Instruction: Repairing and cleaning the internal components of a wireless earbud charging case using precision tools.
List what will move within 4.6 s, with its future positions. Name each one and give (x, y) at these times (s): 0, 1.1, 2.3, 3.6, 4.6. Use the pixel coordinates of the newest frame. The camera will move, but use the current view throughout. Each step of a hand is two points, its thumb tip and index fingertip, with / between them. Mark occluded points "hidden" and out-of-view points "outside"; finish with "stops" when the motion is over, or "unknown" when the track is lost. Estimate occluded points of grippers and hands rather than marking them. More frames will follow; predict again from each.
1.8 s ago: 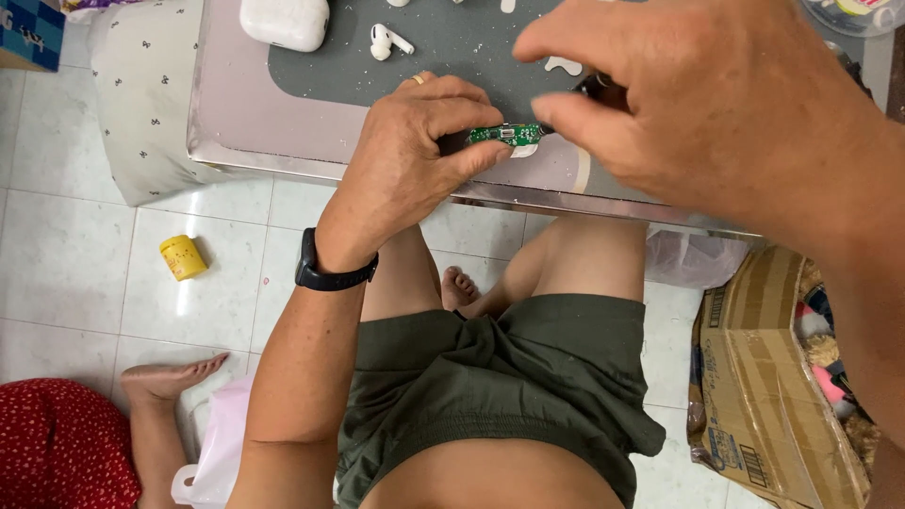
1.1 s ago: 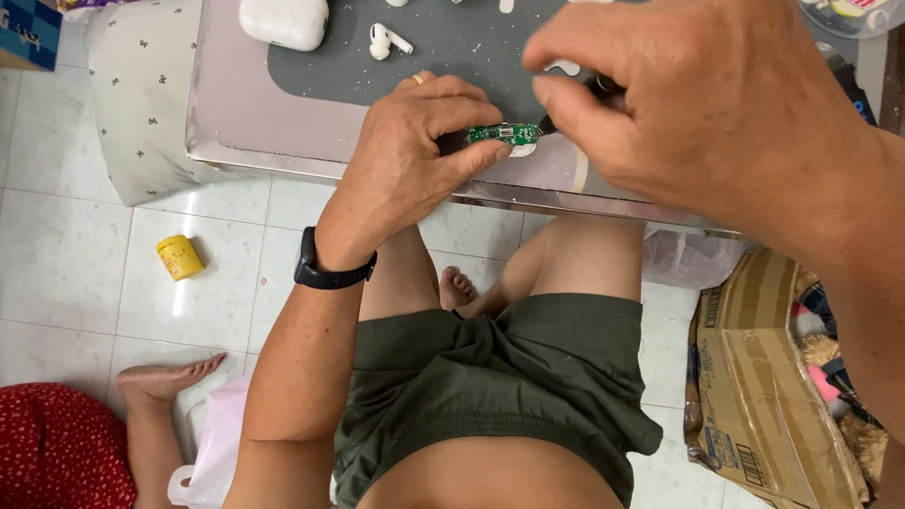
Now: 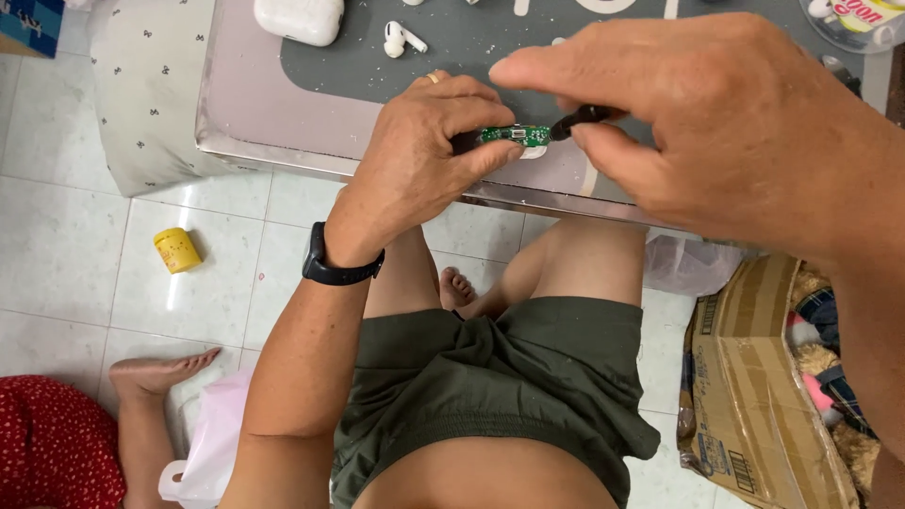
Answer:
black precision screwdriver: (583, 117) (603, 99) (619, 95) (592, 120) hidden
right hand: (590, 119)/(521, 62) (604, 117)/(538, 56) (601, 121)/(546, 67) (603, 134)/(550, 76) (590, 125)/(550, 79)

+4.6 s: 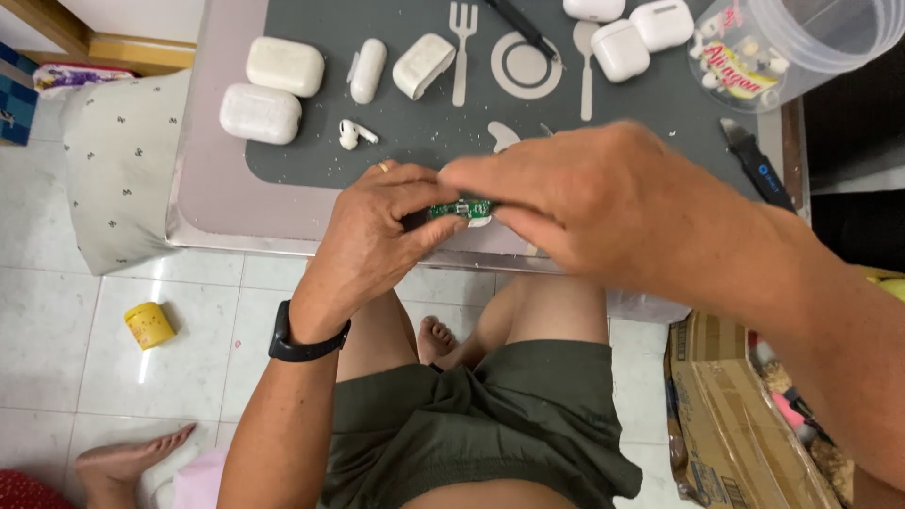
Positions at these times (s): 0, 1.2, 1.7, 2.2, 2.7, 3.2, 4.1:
black precision screwdriver: hidden (541, 188) (509, 203) (516, 194) stops
right hand: (510, 201)/(468, 170) (490, 180)/(482, 147) (509, 194)/(475, 174) (511, 195)/(463, 148) (519, 194)/(476, 142) (516, 203)/(470, 146) (502, 186)/(475, 142)

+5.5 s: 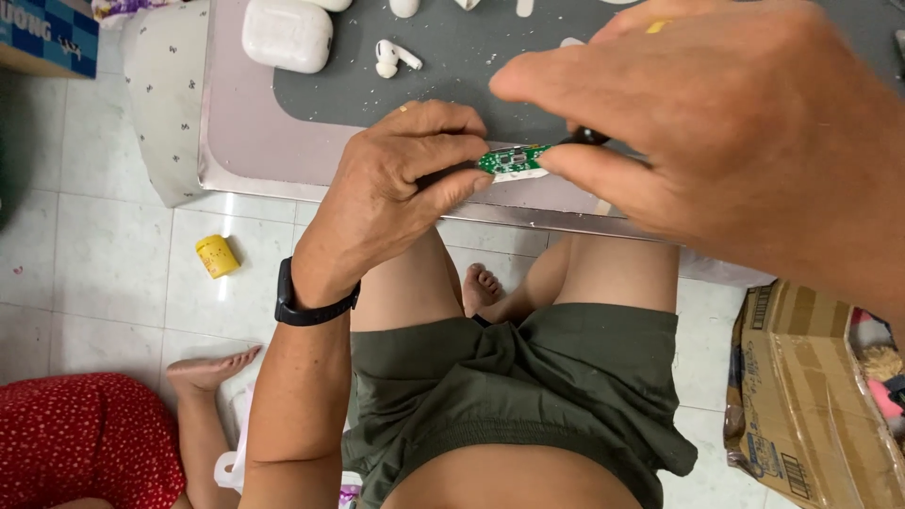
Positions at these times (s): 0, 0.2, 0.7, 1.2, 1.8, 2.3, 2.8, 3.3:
black precision screwdriver: (583, 137) (582, 133) (651, 78) (840, 99) (811, 98) (745, 137) (641, 163) (623, 171)
left hand: (480, 185)/(488, 152) (481, 181)/(489, 149) (476, 172)/(476, 142) (476, 177)/(475, 142) (478, 181)/(476, 143) (486, 179)/(486, 148) (495, 177)/(492, 145) (497, 175)/(493, 147)
right hand: (559, 135)/(517, 89) (558, 135)/(521, 90) (719, 107)/outside (841, 88)/outside (824, 88)/(897, 39) (776, 141)/(849, 82) (652, 153)/(703, 90) (625, 163)/(685, 86)

